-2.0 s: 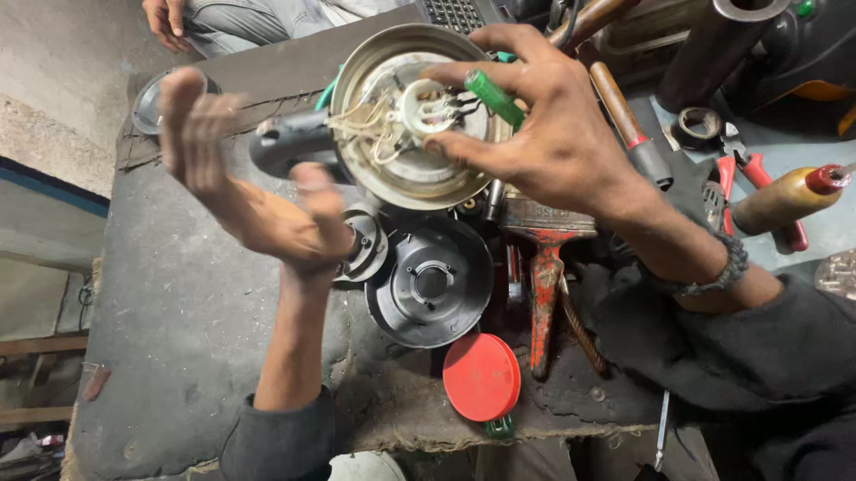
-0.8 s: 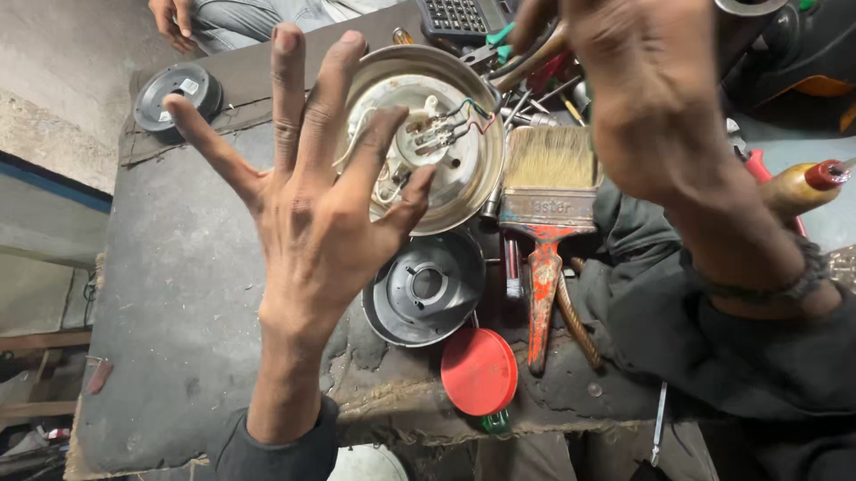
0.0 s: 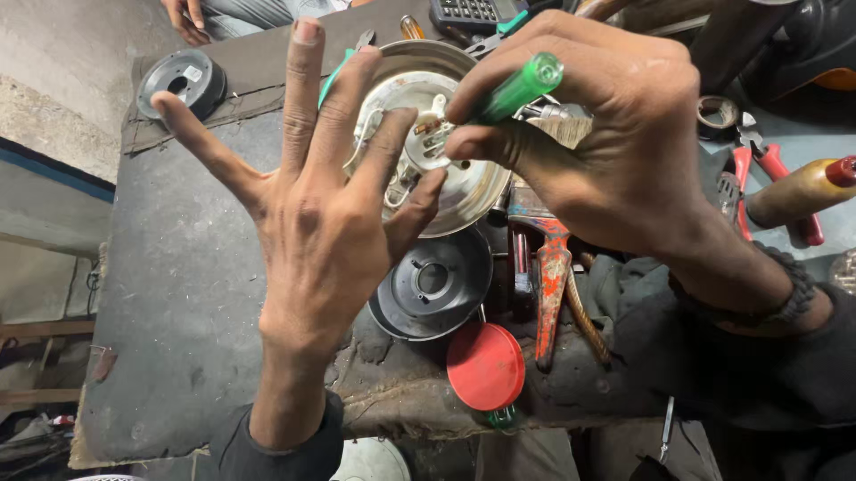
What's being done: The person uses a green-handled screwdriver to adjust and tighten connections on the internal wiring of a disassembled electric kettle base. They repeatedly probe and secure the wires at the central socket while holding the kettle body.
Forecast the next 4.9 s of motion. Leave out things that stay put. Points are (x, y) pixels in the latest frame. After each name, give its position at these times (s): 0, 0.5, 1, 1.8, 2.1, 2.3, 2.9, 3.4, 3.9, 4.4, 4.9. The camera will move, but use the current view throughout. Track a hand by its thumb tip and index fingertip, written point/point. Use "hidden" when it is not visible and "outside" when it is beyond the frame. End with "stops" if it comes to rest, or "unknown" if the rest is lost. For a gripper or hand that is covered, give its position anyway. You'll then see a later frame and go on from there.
steel electric kettle body: (428, 140) (433, 142) (427, 147) (420, 137) (423, 144) (411, 143) (409, 146) (407, 144) (396, 142) (394, 148) (399, 150)
green-handled screwdriver: (508, 95) (505, 111) (508, 98) (487, 112) (521, 99) (487, 103) (479, 111) (476, 115) (478, 117) (486, 141) (486, 151)
white round connector with power cord: (429, 140) (434, 146) (427, 151) (417, 141) (424, 148) (412, 149) (408, 152) (403, 151) (397, 152) (398, 156) (403, 156)
left hand: (462, 161)/(411, 122) (459, 167)/(419, 125) (438, 172)/(405, 132) (434, 163)/(402, 119) (434, 172)/(397, 128) (423, 169)/(389, 127) (427, 169)/(386, 129) (415, 168)/(382, 127) (416, 165)/(376, 129) (403, 183)/(369, 138) (420, 184)/(371, 142)
right hand: (457, 137)/(476, 113) (454, 146)/(476, 123) (450, 142)/(467, 120) (442, 145)/(461, 122) (466, 132)/(471, 101) (448, 134)/(459, 108) (436, 137)/(451, 122) (438, 144)/(454, 129) (435, 163)/(456, 124) (435, 171)/(463, 145) (431, 167)/(451, 147)

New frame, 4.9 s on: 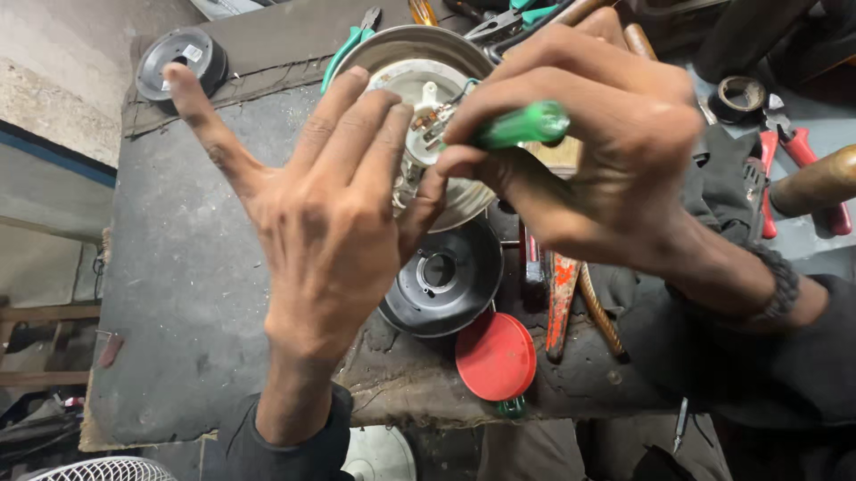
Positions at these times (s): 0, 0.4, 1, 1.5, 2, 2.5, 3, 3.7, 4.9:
steel electric kettle body: (421, 130) (413, 114) (342, 69) (270, 38) outside outside outside outside outside
green-handled screwdriver: (512, 130) (505, 106) (436, 64) outside outside outside outside outside outside
white round connector with power cord: (427, 135) (417, 116) (338, 65) (258, 24) outside outside outside outside outside
left hand: (442, 165)/(393, 122) (423, 137)/(384, 97) (353, 89)/(317, 51) (285, 56)/(247, 18) (184, 12)/outside outside outside outside outside
right hand: (455, 147)/(476, 125) (440, 120)/(462, 94) (389, 84)/(407, 59) outside outside outside outside outside outside

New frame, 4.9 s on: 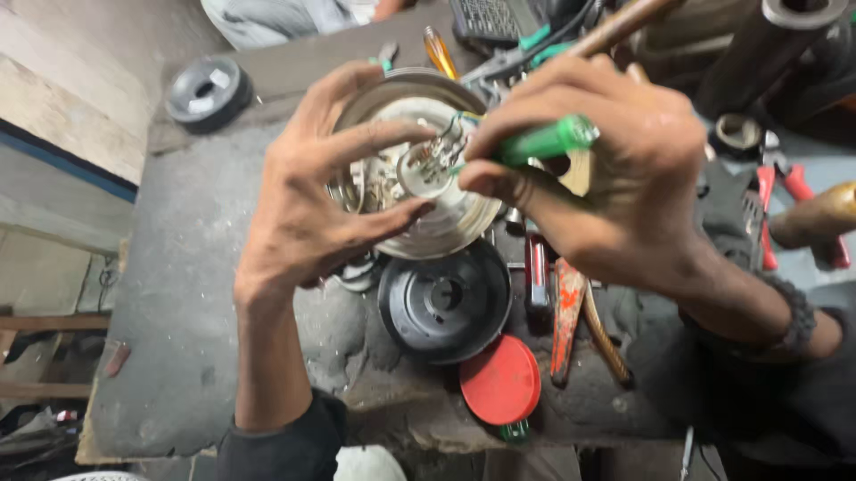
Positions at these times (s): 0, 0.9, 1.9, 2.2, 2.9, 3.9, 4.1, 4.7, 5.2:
steel electric kettle body: (419, 164) (404, 157) (397, 126) (395, 116) (407, 106) (460, 129) (467, 132) (461, 137) (454, 138)
green-handled screwdriver: (535, 144) (484, 155) (489, 140) (519, 98) (502, 41) (587, 71) (592, 116) (616, 92) (680, 38)
white round connector with power cord: (428, 167) (411, 155) (409, 116) (404, 105) (416, 88) (477, 123) (484, 128) (481, 134) (569, 92)
left hand: (428, 210)/(427, 130) (410, 189)/(408, 125) (408, 160)/(409, 90) (403, 152)/(395, 80) (413, 152)/(399, 70) (381, 53)/(414, 15) (391, 60)/(423, 21) (379, 81)/(414, 32) (394, 90)/(416, 52)
right hand: (464, 176)/(484, 140) (428, 178)/(443, 147) (427, 147)/(437, 115) (460, 113)/(477, 85) (483, 73)/(486, 34) (554, 115)/(557, 82) (564, 151)/(575, 106) (566, 134)/(563, 99) (644, 78)/(645, 46)

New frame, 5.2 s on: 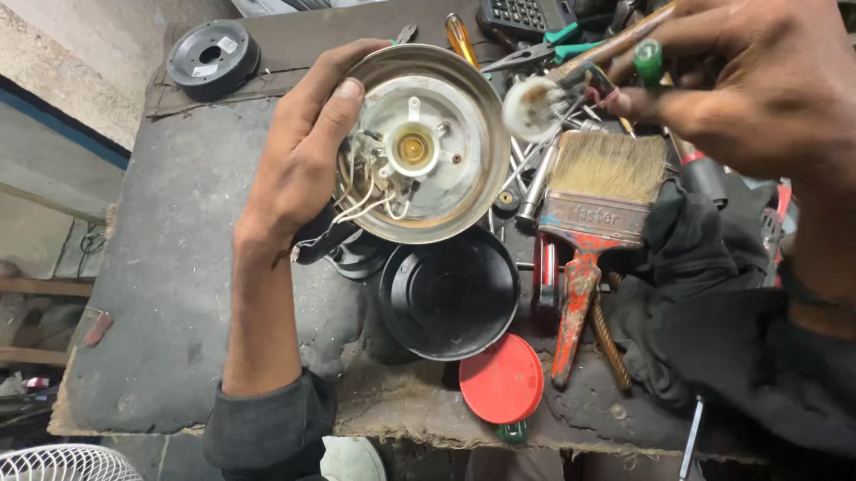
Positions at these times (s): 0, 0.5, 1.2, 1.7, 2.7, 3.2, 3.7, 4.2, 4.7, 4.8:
steel electric kettle body: (417, 144) (391, 123) (395, 124) (468, 103) (445, 118) (447, 100) (451, 96) (411, 61) (502, 167) (491, 188)
green-handled screwdriver: (650, 67) (579, 135) (507, 70) (544, 66) (610, 60) (610, 41) (580, 37) (741, 71) (748, 72) (808, 66)
white round connector with power cord: (535, 110) (521, 176) hidden hidden hidden hidden hidden hidden hidden hidden
left hand: (355, 90)/(384, 52) (328, 61)/(351, 39) (268, 65)/(292, 54) (383, 153)/(314, 25) (446, 198)/(383, 54) (464, 194)/(401, 37) (461, 187)/(389, 49) (475, 180)/outside (467, 249)/(286, 1) (427, 230)/(334, 20)
right hand: (612, 104)/(617, 71) (620, 154)/(575, 130) (487, 98)/(484, 56) (563, 45)/(551, 50) (680, 9)/(619, 49) (757, 45)/(675, 50) (756, 74)/(682, 58) (768, 83)/(701, 46) (765, 111)/(733, 37) (771, 107)/(751, 25)

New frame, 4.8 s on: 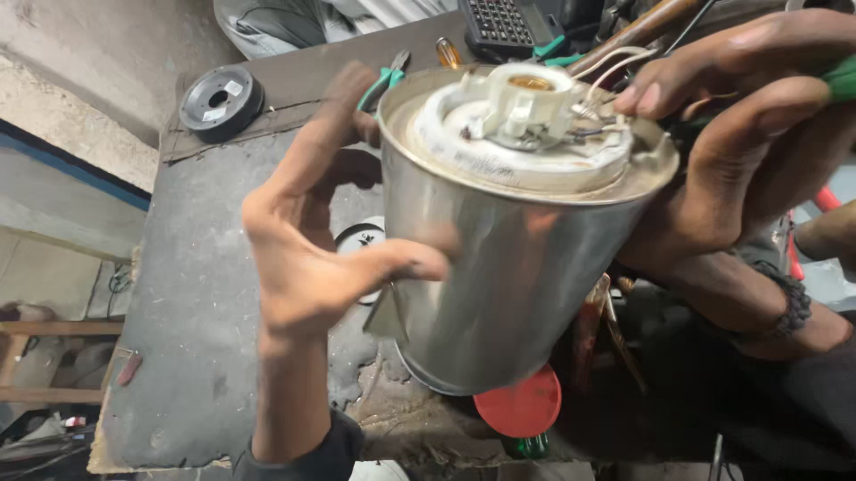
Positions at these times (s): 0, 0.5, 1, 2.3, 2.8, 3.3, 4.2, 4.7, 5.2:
steel electric kettle body: (508, 220) (474, 241) (470, 243) (446, 270) (436, 264) (425, 253) stops
green-handled screwdriver: (816, 91) (719, 97) (748, 96) (576, 201) (499, 228) (510, 229) (432, 195) (459, 197) (451, 201)
left hand: (451, 273)/(350, 83) (409, 279)/(371, 216) (428, 283)/(371, 224) (428, 298)/(366, 232) (420, 290)/(356, 230) (409, 282)/(345, 221) (408, 288)/(344, 226) (414, 281)/(352, 226) (414, 276)/(351, 230)
right hand: (782, 132)/(753, 53) (675, 139)/(619, 91) (771, 57)/(724, 34) (559, 206)/(647, 157) (504, 254)/(551, 260) (520, 251)/(580, 271) (454, 234)/(422, 203) (461, 257)/(507, 260) (452, 286)/(471, 262)

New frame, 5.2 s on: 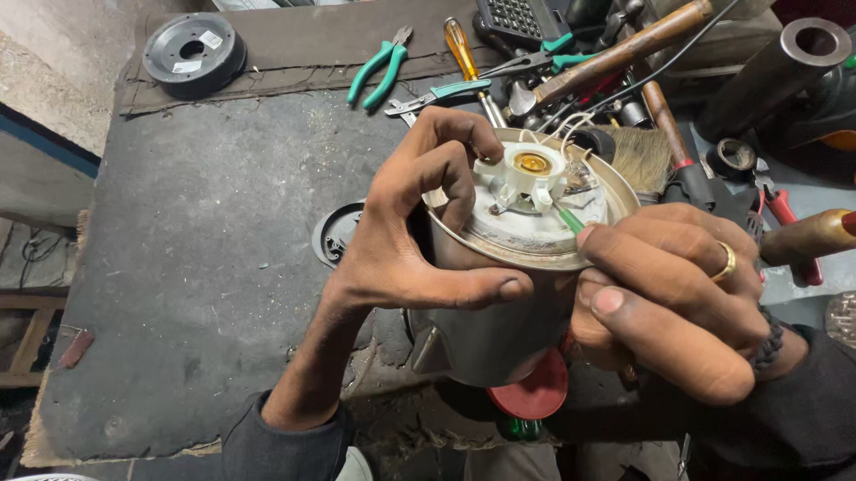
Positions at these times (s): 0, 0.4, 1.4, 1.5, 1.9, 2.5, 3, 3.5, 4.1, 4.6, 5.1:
steel electric kettle body: (515, 257) (514, 253) (496, 247) (490, 244) (480, 244) (477, 244) (477, 244) (470, 243) (468, 245) (470, 232) (475, 230)
green-handled screwdriver: (571, 220) (567, 222) (542, 211) (537, 211) (516, 205) (526, 217) (556, 246) (553, 243) (546, 241) (546, 243) (595, 236)
left hand: (510, 279)/(443, 233) (509, 279)/(445, 236) (495, 273)/(483, 163) (490, 272)/(478, 166) (479, 267)/(462, 164) (472, 269)/(455, 168) stops
right hand: (554, 291)/(607, 276) (564, 283)/(603, 297) (560, 257)/(597, 255) (561, 236)/(583, 228) (542, 231)/(572, 224) (554, 230)/(572, 235) (529, 235)/(589, 222) (524, 245)/(584, 231) (525, 248)/(582, 235) (541, 271)/(592, 254) (544, 255)/(589, 209)

